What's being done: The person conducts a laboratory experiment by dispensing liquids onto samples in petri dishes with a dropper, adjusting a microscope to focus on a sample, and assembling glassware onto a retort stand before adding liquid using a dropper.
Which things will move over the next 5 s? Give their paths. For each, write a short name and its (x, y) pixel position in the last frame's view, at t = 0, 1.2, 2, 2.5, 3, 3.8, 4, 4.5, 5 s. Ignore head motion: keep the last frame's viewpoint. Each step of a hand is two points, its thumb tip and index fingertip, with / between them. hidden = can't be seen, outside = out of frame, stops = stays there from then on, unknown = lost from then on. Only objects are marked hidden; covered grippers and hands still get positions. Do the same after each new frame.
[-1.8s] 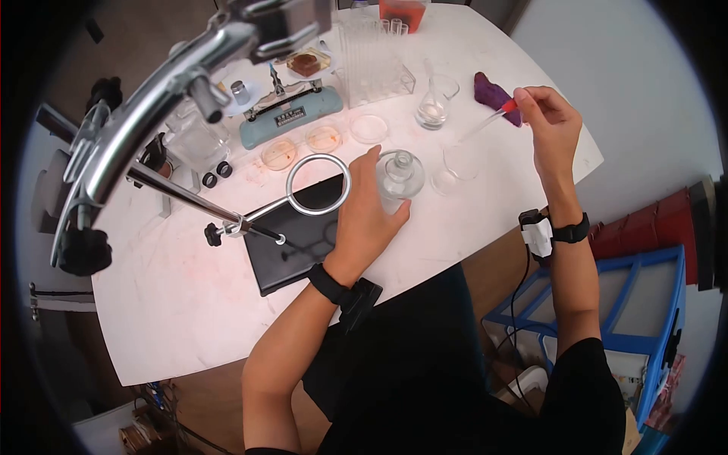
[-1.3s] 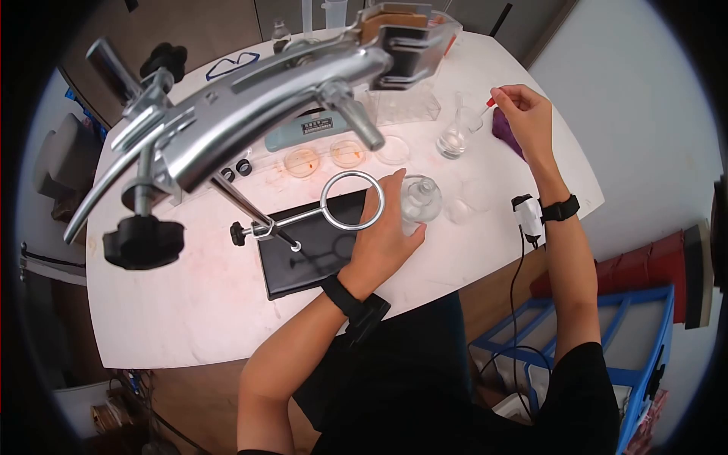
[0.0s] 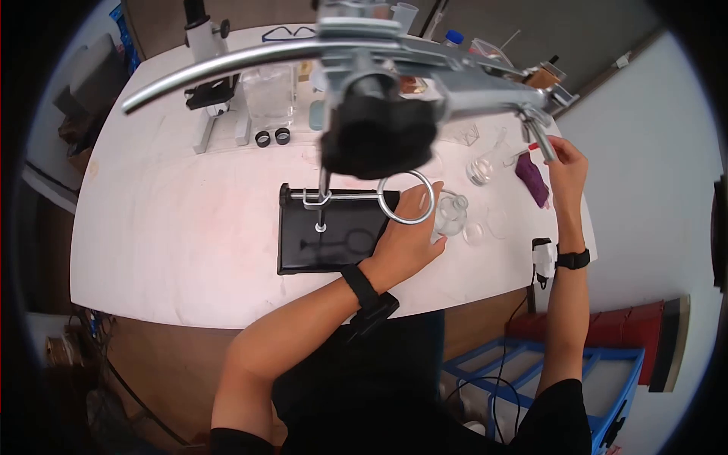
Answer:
glass dropper with red bulb: (521, 151) outside (286, 12) (281, 16) (276, 32) (269, 55) (269, 52) (290, 9) (482, 86)
left hand: (442, 236)/(438, 184) (426, 231)/(430, 191) (430, 233)/(433, 202) (426, 234)/(431, 195) (420, 230)/(427, 202) (423, 223)/(430, 200) (426, 225)/(431, 199) (423, 229)/(428, 190) (432, 240)/(432, 194)
right hand: (542, 139)/(540, 141) outside outside outside (272, 2)/(281, 5) (261, 33)/(272, 34) (262, 28)/(273, 29) outside (515, 57)/(510, 54)

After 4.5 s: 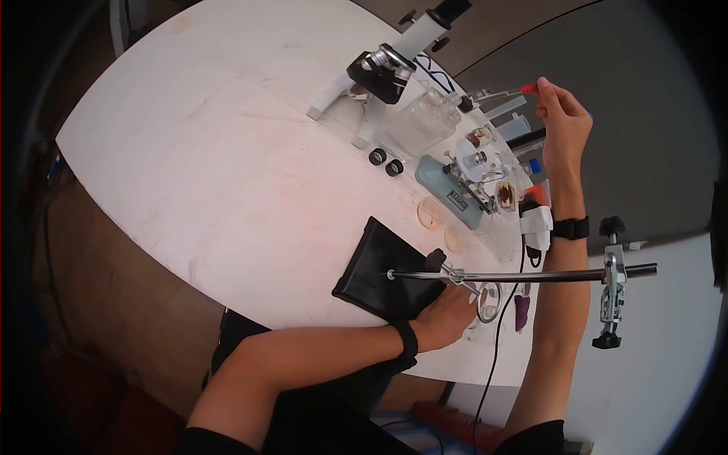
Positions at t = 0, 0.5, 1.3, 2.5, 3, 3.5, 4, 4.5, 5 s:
glass dropper with red bulb: (510, 92) (567, 250) (523, 332) (517, 331) (519, 332) (518, 332) (518, 332) (520, 331) (552, 316)
right hand: (541, 82)/(536, 86) (598, 249)/(595, 242) (544, 331)/(542, 329) (535, 328)/(534, 329) (538, 329)/(536, 329) (538, 328)/(536, 329) (537, 328)/(534, 329) (540, 328)/(538, 328) (576, 318)/(572, 315)

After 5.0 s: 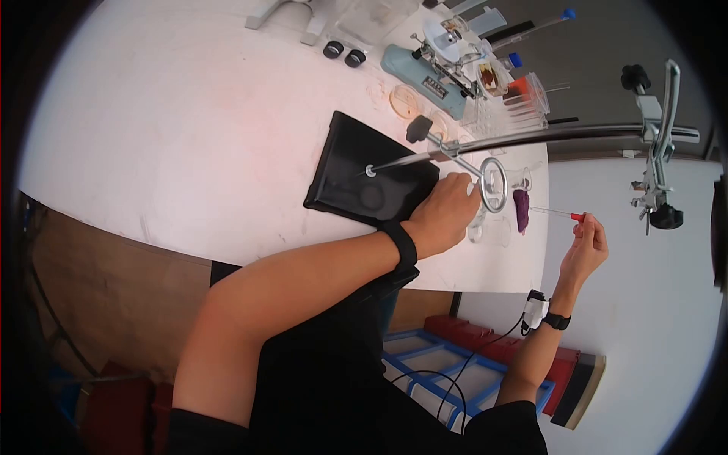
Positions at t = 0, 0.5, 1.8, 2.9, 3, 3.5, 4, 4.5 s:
glass dropper with red bulb: (561, 214) (556, 127) outside outside outside (566, 71) (560, 207) (536, 232)
right hand: (588, 217)/(583, 214) (598, 141)/(593, 135) outside outside outside (616, 81)/(608, 76) (592, 210)/(588, 204) (556, 231)/(554, 230)

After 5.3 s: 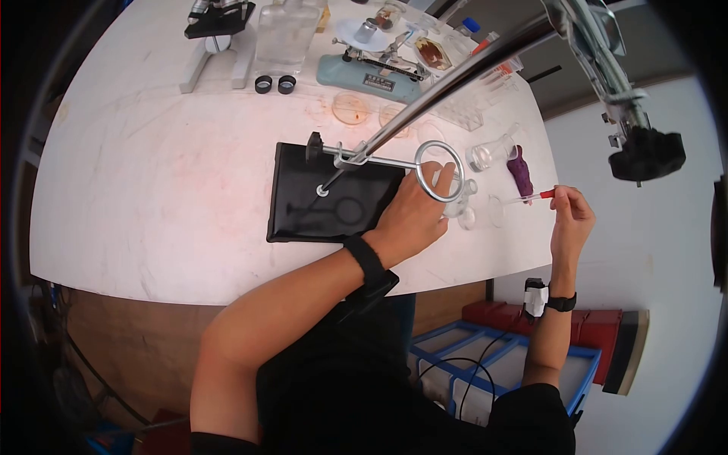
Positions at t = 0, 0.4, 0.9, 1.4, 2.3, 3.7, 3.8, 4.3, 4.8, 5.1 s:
glass dropper with red bulb: (531, 197) (558, 111) outside outside outside (519, 203) (518, 203) (525, 200) (534, 193) (545, 134)
left hand: (442, 217)/(451, 169) (442, 218)/(450, 170) (438, 212)/(447, 165) (436, 203)/(446, 167) (439, 210)/(447, 166) (444, 217)/(451, 168) (443, 217)/(451, 168) (441, 215)/(451, 168) stops
right hand: (559, 190)/(555, 187) (598, 113)/(593, 111) outside outside outside (539, 192)/(538, 194) (537, 191)/(536, 194) (547, 188)/(543, 191) (561, 183)/(558, 182) (582, 131)/(577, 124)

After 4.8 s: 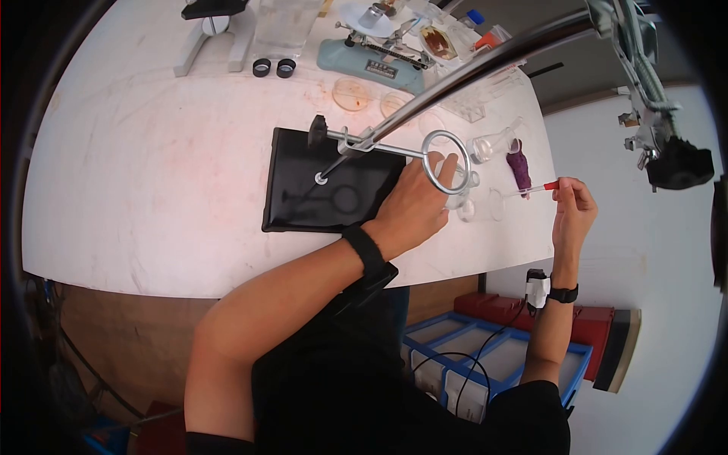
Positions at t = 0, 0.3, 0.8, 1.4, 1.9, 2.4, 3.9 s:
glass dropper with red bulb: (535, 189) (550, 131) outside outside outside outside (526, 198)
right hand: (563, 181)/(560, 179) (587, 131)/(582, 124) outside outside outside outside (550, 189)/(548, 190)

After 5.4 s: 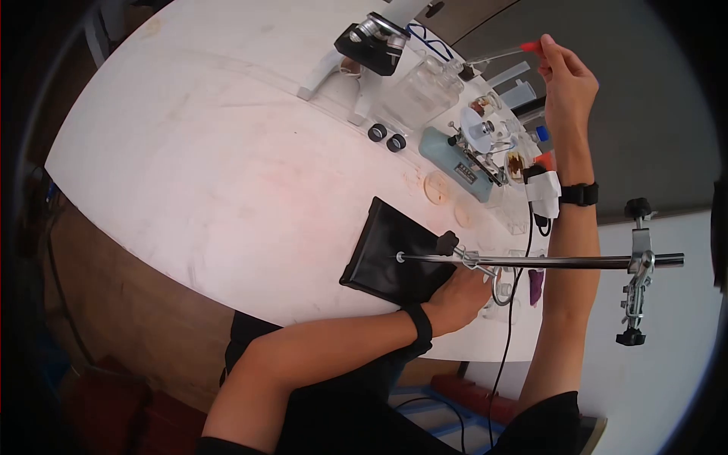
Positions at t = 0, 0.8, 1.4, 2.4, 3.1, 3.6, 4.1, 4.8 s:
glass dropper with red bulb: (507, 52) (453, 65) (572, 121) (536, 309) (562, 300) (580, 176) (501, 49) (479, 53)
right hand: (543, 40)/(538, 43) (468, 41)/(470, 49) (613, 134)/(607, 126) (554, 304)/(549, 306) (588, 301)/(583, 297) (632, 192)/(626, 186) (537, 33)/(531, 37) (503, 35)/(501, 40)

